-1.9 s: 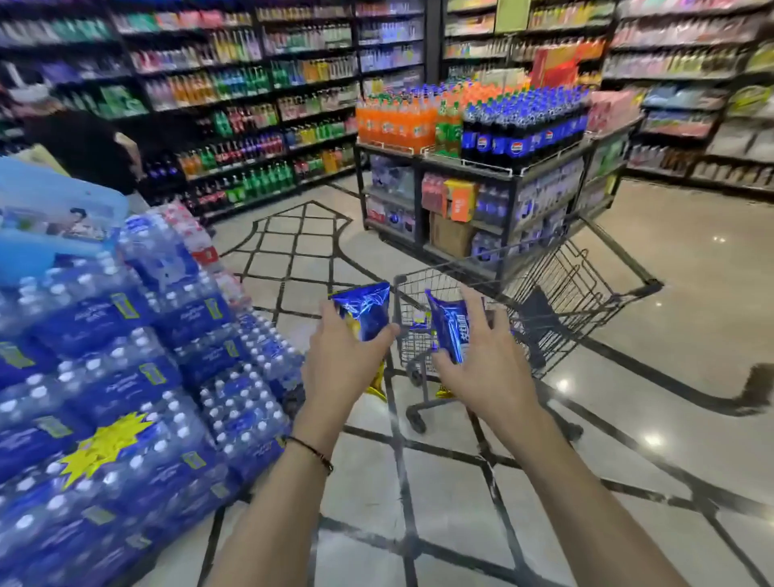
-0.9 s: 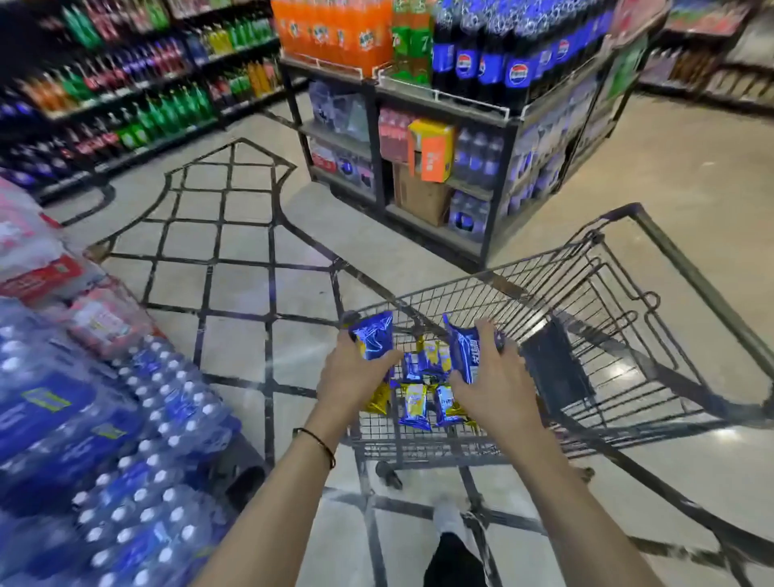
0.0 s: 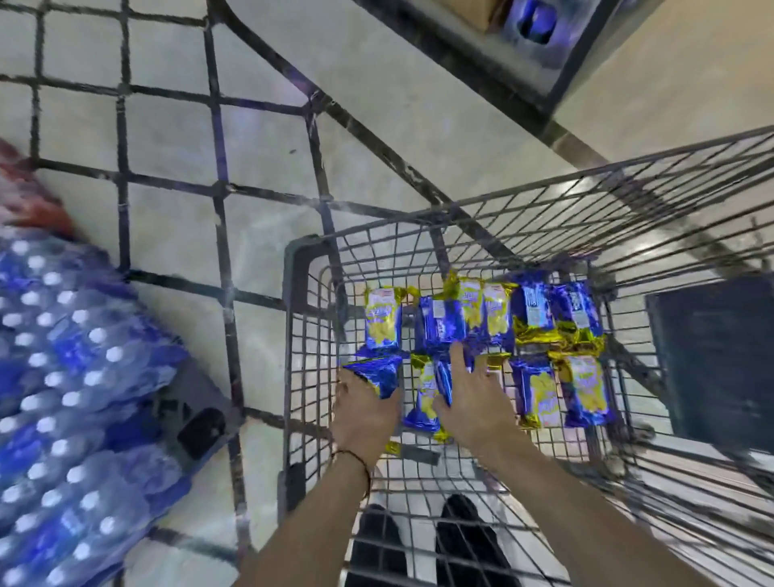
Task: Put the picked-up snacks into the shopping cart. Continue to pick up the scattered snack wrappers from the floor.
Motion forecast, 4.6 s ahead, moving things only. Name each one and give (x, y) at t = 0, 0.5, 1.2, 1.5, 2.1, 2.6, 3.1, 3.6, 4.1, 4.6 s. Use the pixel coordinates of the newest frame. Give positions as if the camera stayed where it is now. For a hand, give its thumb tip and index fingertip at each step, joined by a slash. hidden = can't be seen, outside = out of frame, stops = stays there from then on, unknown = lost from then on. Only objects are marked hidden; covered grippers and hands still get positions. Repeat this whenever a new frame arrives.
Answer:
blue and gold snack packet: (380, 385) (385, 389) (365, 465) (365, 465) hidden hidden hidden hidden hidden hidden
blue and gold snack packet: (445, 385) (461, 388) outside hidden hidden hidden hidden hidden hidden hidden
left hand: (403, 388)/(345, 376) (393, 402)/(371, 382) unknown
right hand: (435, 393)/(458, 340) (456, 390)/(477, 343) unknown

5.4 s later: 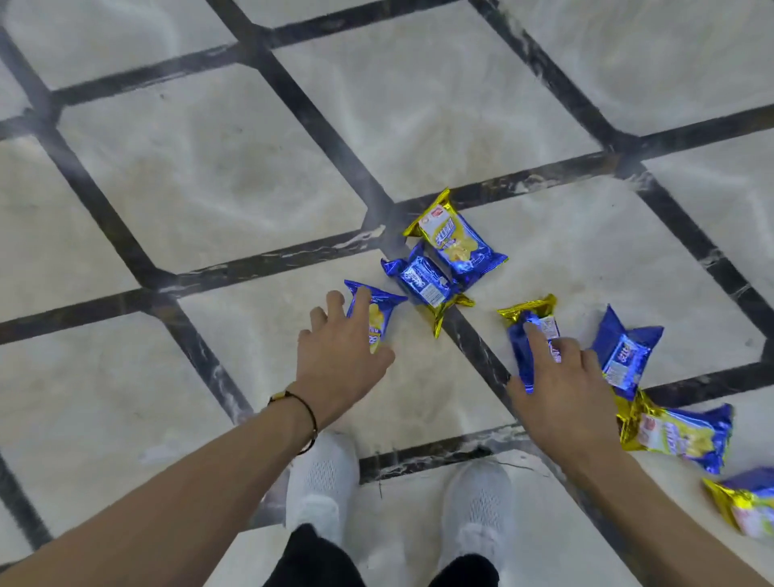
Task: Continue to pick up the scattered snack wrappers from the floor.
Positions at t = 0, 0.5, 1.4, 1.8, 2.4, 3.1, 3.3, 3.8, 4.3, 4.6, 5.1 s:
left hand: (384, 347)/(362, 292) (385, 334)/(375, 284) unknown
right hand: (519, 385)/(532, 333) (506, 350)/(521, 303) unknown

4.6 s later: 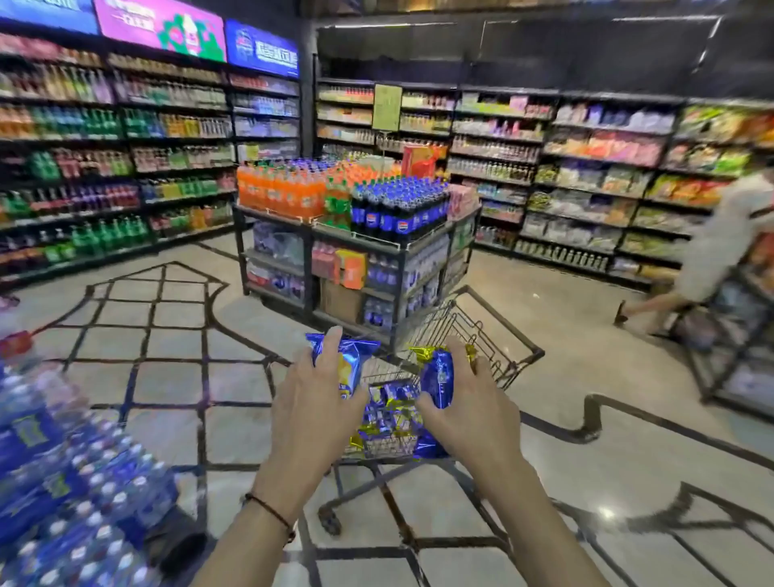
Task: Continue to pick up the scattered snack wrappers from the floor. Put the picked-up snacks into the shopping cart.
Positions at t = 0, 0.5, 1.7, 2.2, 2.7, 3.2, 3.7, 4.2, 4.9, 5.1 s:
blue and gold snack packet: (348, 369) (396, 320) (385, 358) (386, 396) (381, 386) hidden hidden hidden hidden hidden
blue and gold snack packet: (437, 387) (459, 330) (412, 347) (410, 390) (409, 380) hidden hidden hidden hidden hidden
left hand: (363, 382)/(334, 328) (406, 329)/(390, 301) (394, 361)/(375, 351) (398, 401)/(382, 389) (382, 385)/(370, 381) (339, 358)/(329, 358) (296, 516)/(275, 520) outside unknown
right hand: (421, 387)/(450, 333) (452, 328)/(470, 302) (407, 347)/(414, 338) (407, 391)/(410, 381) (409, 379)/(407, 371) (356, 340)/(352, 337) (282, 448)/(255, 445) outside unknown

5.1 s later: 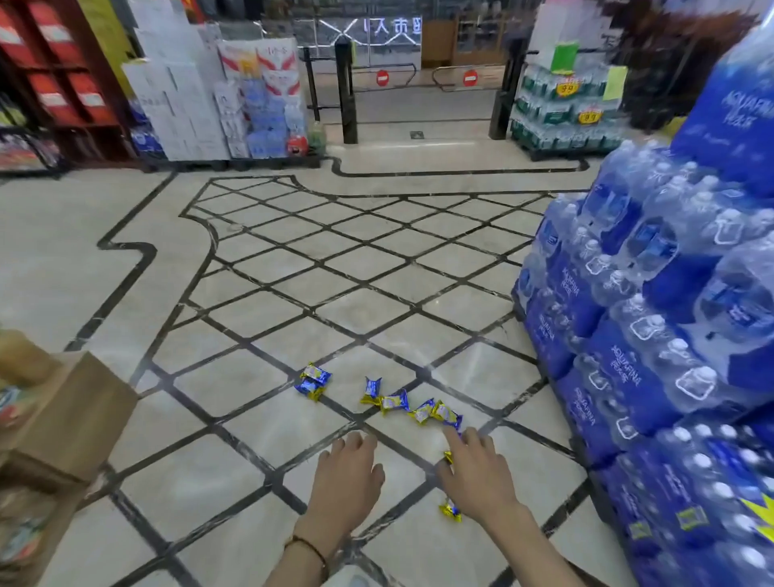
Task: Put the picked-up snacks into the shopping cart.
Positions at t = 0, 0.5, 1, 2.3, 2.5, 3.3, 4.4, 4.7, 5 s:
blue and gold snack packet: (394, 402) (394, 402) (394, 402) (406, 400) (414, 390) (487, 256) (670, 343) outside hidden
blue and gold snack packet: (449, 456) (449, 456) (449, 456) (457, 443) (454, 421) (521, 280) (753, 503) hidden hidden
left hand: (379, 462)/(375, 443) (397, 363)/(397, 358) (413, 354)/(415, 350) (402, 407)/(409, 390) (413, 398)/(418, 380) (489, 269)/(487, 243) (671, 377)/(722, 311) outside unknown
right hand: (445, 462)/(448, 433) (453, 389)/(461, 379) (472, 378)/(480, 375) (450, 440)/(462, 432) (447, 418)/(460, 408) (515, 274)/(539, 264) (730, 445)/outside unknown

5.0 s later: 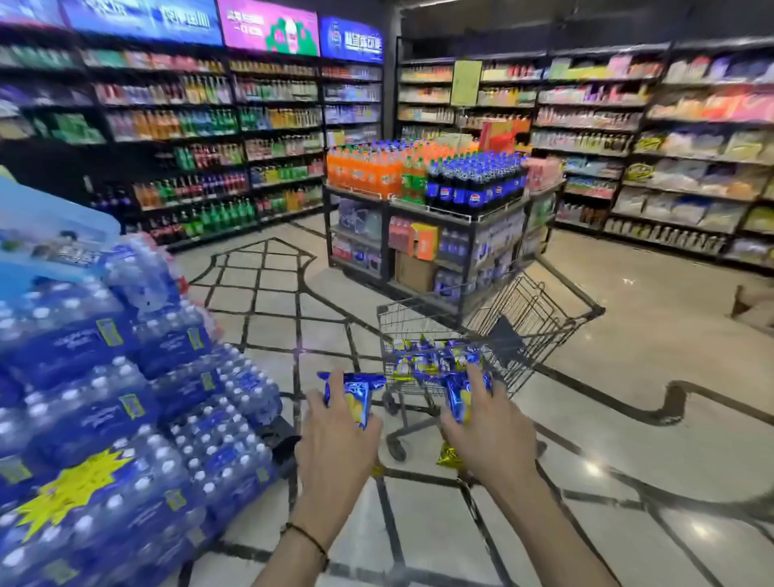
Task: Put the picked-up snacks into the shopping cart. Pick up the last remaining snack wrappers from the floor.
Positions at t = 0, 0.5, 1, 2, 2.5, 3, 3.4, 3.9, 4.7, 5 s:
blue and gold snack packet: (357, 403) (433, 308) (462, 268) (461, 281) (454, 302) (455, 324) (456, 323) (457, 302) hidden hidden
blue and gold snack packet: (458, 405) (490, 312) (509, 277) (494, 290) (476, 315) (470, 330) (471, 329) hidden hidden hidden
left hand: (374, 409)/(334, 366) (445, 316)/(425, 288) (467, 275)/(455, 254) (467, 286)/(454, 277) (460, 306)/(447, 299) (460, 330)/(447, 322) (457, 327)/(445, 323) (452, 302)/(446, 302) (371, 346)/(360, 344) (327, 402)/(305, 408)
right hand: (445, 401)/(472, 359) (482, 312)/(502, 289) (503, 277)/(518, 264) (488, 288)/(497, 281) (471, 313)/(478, 308) (466, 329)/(471, 324) (471, 330)/(473, 324) (467, 301)/(467, 300) (371, 320)/(359, 312) (321, 365)/(303, 362)

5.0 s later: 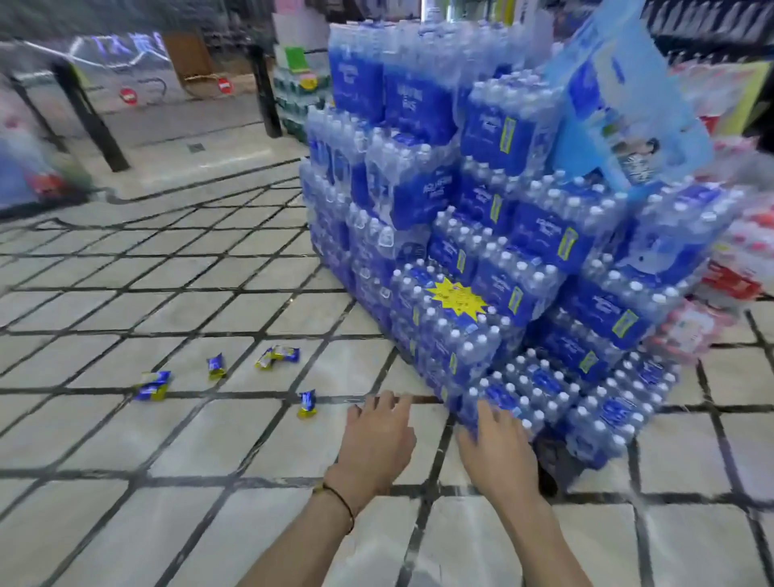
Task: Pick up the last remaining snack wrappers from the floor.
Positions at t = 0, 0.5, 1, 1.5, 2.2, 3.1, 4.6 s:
blue and gold snack packet: (266, 358) (266, 358) (266, 358) (266, 358) (266, 358) (267, 355) (256, 257)
blue and gold snack packet: (307, 403) (307, 403) (307, 403) (307, 403) (307, 403) (303, 403) (274, 276)
left hand: (407, 439)/(403, 411) (264, 347)/(255, 333) (169, 327)/(164, 322) (173, 278)/(176, 275) (216, 288)/(218, 285) (270, 362)/(268, 348) (253, 258)/(260, 242)
right hand: (464, 428)/(478, 404) (308, 325)/(313, 306) (206, 313)/(213, 302) (217, 278)/(227, 271) (260, 286)/(269, 284) (296, 397)/(310, 386) (265, 269)/(281, 261)

